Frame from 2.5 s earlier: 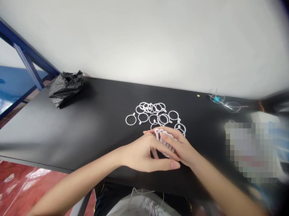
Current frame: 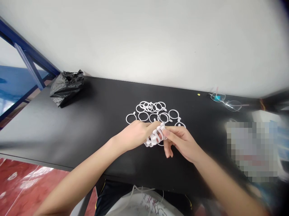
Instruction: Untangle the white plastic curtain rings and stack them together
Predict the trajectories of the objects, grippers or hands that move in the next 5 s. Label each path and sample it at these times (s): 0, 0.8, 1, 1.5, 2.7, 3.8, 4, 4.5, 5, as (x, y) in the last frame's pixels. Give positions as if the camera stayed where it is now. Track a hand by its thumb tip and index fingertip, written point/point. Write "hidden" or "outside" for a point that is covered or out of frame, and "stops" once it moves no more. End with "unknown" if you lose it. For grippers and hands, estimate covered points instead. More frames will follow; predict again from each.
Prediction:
bunch of white curtain rings: (155, 136) (153, 139) (152, 134) (156, 136) (159, 144) (162, 140) (162, 139) (158, 137) (107, 106)
left hand: (152, 129)/(154, 133) (156, 135)/(150, 137) (154, 132)/(151, 134) (154, 135)/(157, 133) (156, 144)/(150, 145) (156, 136)/(160, 139) (161, 136)/(169, 132) (163, 141)/(160, 129) (105, 107)/(111, 103)
right hand: (161, 131)/(159, 143) (159, 140)/(160, 150) (158, 145)/(155, 153) (151, 152)/(152, 148) (153, 155)/(152, 163) (152, 154)/(151, 162) (152, 153)/(151, 160) (157, 144)/(154, 148) (170, 132)/(166, 141)

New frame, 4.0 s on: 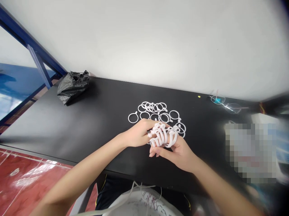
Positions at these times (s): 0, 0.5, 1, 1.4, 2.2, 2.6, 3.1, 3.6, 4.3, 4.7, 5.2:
bunch of white curtain rings: (163, 136) (159, 134) (111, 105) (108, 101) (111, 104) stops
bunch of white curtain rings: hidden hidden hidden hidden hidden hidden (146, 105) (152, 105) (139, 109) (145, 107) (142, 106)
white curtain ring: (133, 118) (133, 118) (133, 118) (133, 118) (133, 118) (134, 117) (127, 120) stops
left hand: (162, 135)/(170, 131) (163, 138)/(161, 128) (109, 106)/(115, 102) (107, 101)/(112, 97) (135, 116)/(145, 109) (130, 113)/(136, 112) (149, 104)/(151, 105) (152, 106)/(157, 99) (138, 108)/(142, 107) (146, 106)/(149, 104) (147, 105)/(148, 105)
right hand: (153, 150)/(152, 156) (158, 141)/(154, 145) (170, 131)/(166, 139) (172, 132)/(177, 142) (176, 135)/(180, 143) (176, 124)/(172, 136) (178, 115)/(175, 125) (178, 115)/(175, 125) (177, 116)/(175, 125) (179, 115)/(176, 125) (180, 114)/(177, 125)

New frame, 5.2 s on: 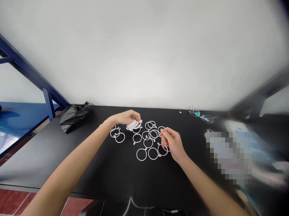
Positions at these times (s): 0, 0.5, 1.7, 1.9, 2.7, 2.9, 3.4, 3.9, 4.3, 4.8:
bunch of white curtain rings: (134, 125) (136, 126) (143, 144) (147, 143) (149, 154) (149, 154) (149, 156) (147, 150) (140, 141) (146, 149)
left hand: (138, 124)/(139, 124) (135, 125)/(138, 127) (140, 139)/(149, 144) (150, 137)/(158, 134) (160, 157)/(161, 147) (158, 156)/(163, 146) (157, 161)/(163, 144) (157, 155)/(161, 139) (148, 133)/(154, 131) (157, 148)/(164, 142)
right hand: (161, 128)/(161, 137) (160, 129)/(161, 137) (160, 129)/(160, 138) (159, 132)/(159, 137) (145, 166)/(146, 154) (145, 166)/(144, 153) (143, 170)/(142, 159) (144, 167)/(141, 158) (145, 153)/(150, 133) (143, 160)/(143, 139)

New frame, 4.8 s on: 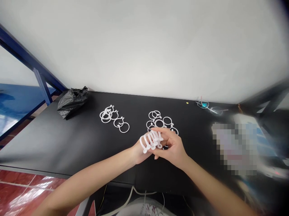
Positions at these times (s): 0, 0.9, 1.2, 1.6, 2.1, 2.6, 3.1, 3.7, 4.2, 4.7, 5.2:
bunch of white curtain rings: (151, 140) (156, 141) (153, 136) (155, 141) (156, 145) (153, 142) (150, 143) (148, 143) (150, 142) (150, 140) (153, 141)
left hand: (165, 140)/(170, 134) (157, 142)/(162, 141) (160, 138)/(160, 138) (161, 145)/(162, 145) (156, 146)/(159, 142) (153, 140)/(153, 141) (154, 141)/(154, 141) (155, 146)/(149, 145) (156, 149)/(153, 147) (158, 147)/(162, 139) (156, 145)/(161, 141)
right hand: (148, 152)/(149, 130) (152, 154)/(148, 131) (161, 136)/(161, 132) (148, 154)/(149, 153) (151, 149)/(148, 154) (154, 135)/(150, 150) (152, 144)/(154, 150) (151, 146)/(160, 160) (146, 151)/(145, 157) (146, 153)/(145, 154) (147, 147)/(150, 159)

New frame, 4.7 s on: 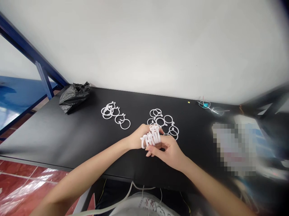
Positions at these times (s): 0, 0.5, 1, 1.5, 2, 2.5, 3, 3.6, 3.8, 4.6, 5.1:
bunch of white curtain rings: (151, 137) (154, 138) (154, 139) (156, 135) (158, 139) (157, 135) (158, 133) (159, 134) (158, 134) (117, 112) (116, 113)
left hand: (159, 144)/(163, 136) (157, 143)/(162, 138) (159, 149)/(163, 143) (154, 136)/(154, 137) (151, 141)/(142, 143) (152, 136)/(160, 128) (153, 134)/(153, 135) (154, 134)/(158, 136) (160, 136)/(161, 140) (114, 111)/(118, 115) (110, 111)/(111, 102)
right hand: (147, 149)/(146, 150) (148, 144)/(151, 155) (148, 147)/(150, 159) (152, 136)/(151, 146) (152, 144)/(153, 155) (152, 140)/(151, 148) (147, 146)/(150, 148) (150, 145)/(150, 151) (150, 144)/(151, 153) (171, 117)/(170, 115) (183, 118)/(181, 117)

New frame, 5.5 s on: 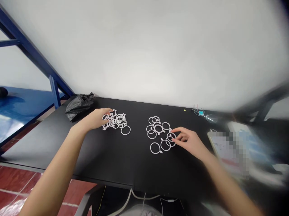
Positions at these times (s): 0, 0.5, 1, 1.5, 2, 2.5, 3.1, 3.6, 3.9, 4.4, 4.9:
stack of white curtain rings: hidden (158, 127) (160, 118) (159, 118) (159, 111) (165, 118) (173, 126) (164, 119) (153, 124) (149, 124) (149, 124)
small bunch of white curtain rings: (151, 132) (151, 132) (151, 132) (145, 128) (133, 113) (134, 117) (138, 120) (143, 121) (143, 123) stops
white curtain ring: hidden hidden hidden hidden hidden hidden hidden (160, 131) (160, 131) (160, 131) (160, 122)
left hand: (108, 119)/(113, 112) (154, 135)/(151, 131) (149, 128)/(148, 123) (145, 127)/(147, 126) (139, 113)/(138, 110) (140, 112)/(139, 111) (145, 115)/(144, 115) (148, 116)/(148, 115) (155, 126)/(154, 119) (152, 124)/(151, 116) (147, 115)/(152, 115)
right hand: (171, 138)/(171, 133) (161, 135)/(157, 133) (161, 116)/(161, 117) (160, 118)/(160, 118) (160, 108)/(160, 108) (167, 119)/(167, 117) (175, 125)/(173, 124) (162, 118)/(163, 118) (153, 124)/(152, 123) (159, 129)/(159, 128) (161, 118)/(161, 120)

